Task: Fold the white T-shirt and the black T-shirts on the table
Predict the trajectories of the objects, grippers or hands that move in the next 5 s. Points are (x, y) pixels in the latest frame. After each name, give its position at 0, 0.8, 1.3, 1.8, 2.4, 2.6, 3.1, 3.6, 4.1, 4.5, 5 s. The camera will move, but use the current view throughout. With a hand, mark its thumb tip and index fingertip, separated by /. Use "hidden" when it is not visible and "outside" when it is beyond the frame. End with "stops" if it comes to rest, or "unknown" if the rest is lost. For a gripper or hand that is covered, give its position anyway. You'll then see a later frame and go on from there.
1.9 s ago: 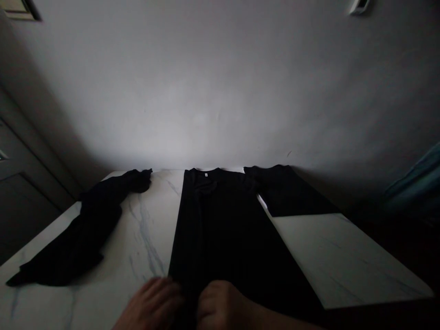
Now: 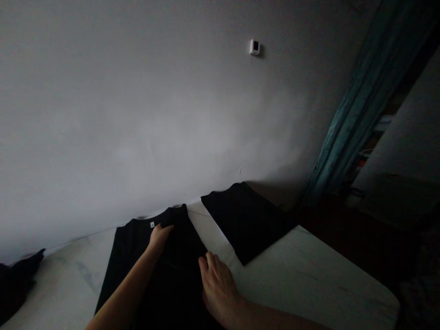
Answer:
black T-shirt with white neck label: (168, 280) (167, 313) (162, 310) (161, 301) (161, 282) (162, 281) (167, 290) outside outside outside outside
left hand: (173, 225)/(173, 226) (171, 228)/(168, 229) (163, 228)/(160, 227) (161, 229)/(155, 226) (185, 209)/(179, 208) (182, 208)/(182, 206) (181, 216)/(182, 211) (187, 306)/(202, 286) outside outside outside/(197, 325)
right hand: (207, 281)/(199, 263) (262, 322)/(249, 313) outside outside/(189, 286) (188, 313)/(181, 285) (186, 314)/(182, 285) (183, 237)/(180, 225) (197, 303)/(190, 269) outside outside outside/(193, 304)

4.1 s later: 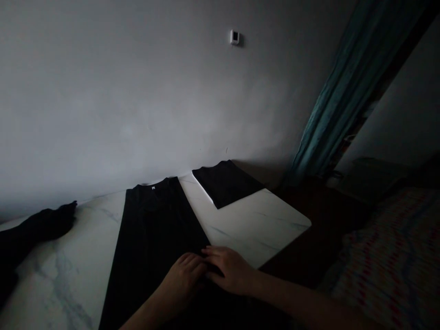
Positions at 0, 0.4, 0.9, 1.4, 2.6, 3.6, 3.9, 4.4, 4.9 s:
black T-shirt with white neck label: (159, 257) (161, 255) (162, 244) (166, 230) (166, 225) (161, 227) stops
left hand: (203, 281)/(209, 275) (204, 296)/(206, 295) (177, 232)/(183, 231) (164, 191)/(159, 190) (149, 196)/(150, 197) (157, 207)/(158, 205) (158, 210)/(161, 204) (158, 208)/(161, 212) unknown
right hand: (206, 279)/(201, 262) (223, 318)/(220, 317) (186, 234)/(181, 224) (177, 197)/(177, 189) (169, 186)/(170, 180) (166, 210)/(166, 209) (170, 203)/(167, 203) (170, 208)/(164, 208) (167, 212)/(158, 205)

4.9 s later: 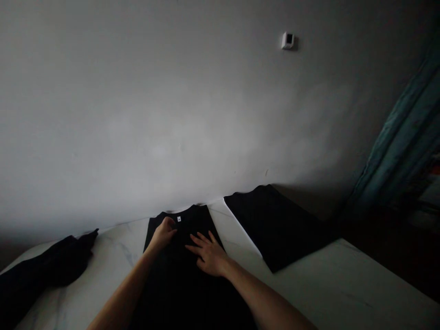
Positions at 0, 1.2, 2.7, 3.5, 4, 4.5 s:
black T-shirt with white neck label: (187, 286) outside outside outside outside outside
right hand: (196, 260)/(185, 247) outside outside unknown

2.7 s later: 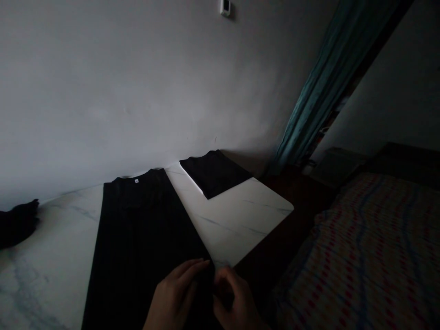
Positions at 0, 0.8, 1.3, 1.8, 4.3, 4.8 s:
black T-shirt with white neck label: (144, 257) (140, 252) (137, 250) (137, 249) (143, 204) (142, 204)

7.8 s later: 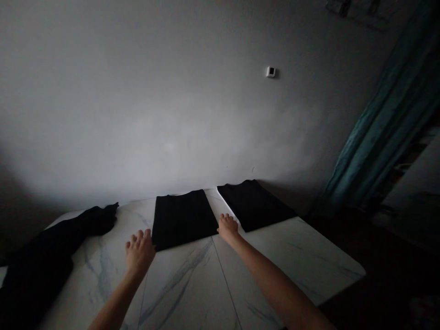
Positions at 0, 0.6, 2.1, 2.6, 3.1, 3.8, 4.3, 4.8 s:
black T-shirt with white neck label: (184, 216) (184, 216) (192, 247) (224, 223) (299, 203) (249, 204) (248, 207) (254, 200)
left hand: (153, 242)/(152, 232) (172, 258)/(173, 240) (165, 229)/(161, 229) unknown
right hand: (215, 229)/(216, 221) (200, 245)/(203, 228) (210, 217)/(214, 213) (244, 213)/(243, 209) (320, 191)/(317, 191) unknown

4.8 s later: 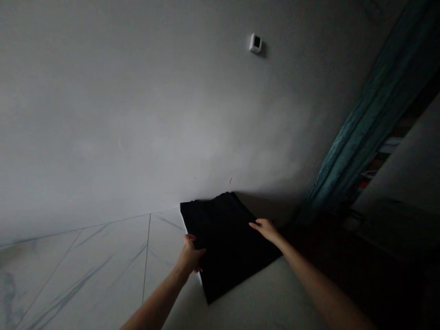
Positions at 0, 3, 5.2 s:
black T-shirt with white neck label: (227, 240) (213, 267) (213, 267)

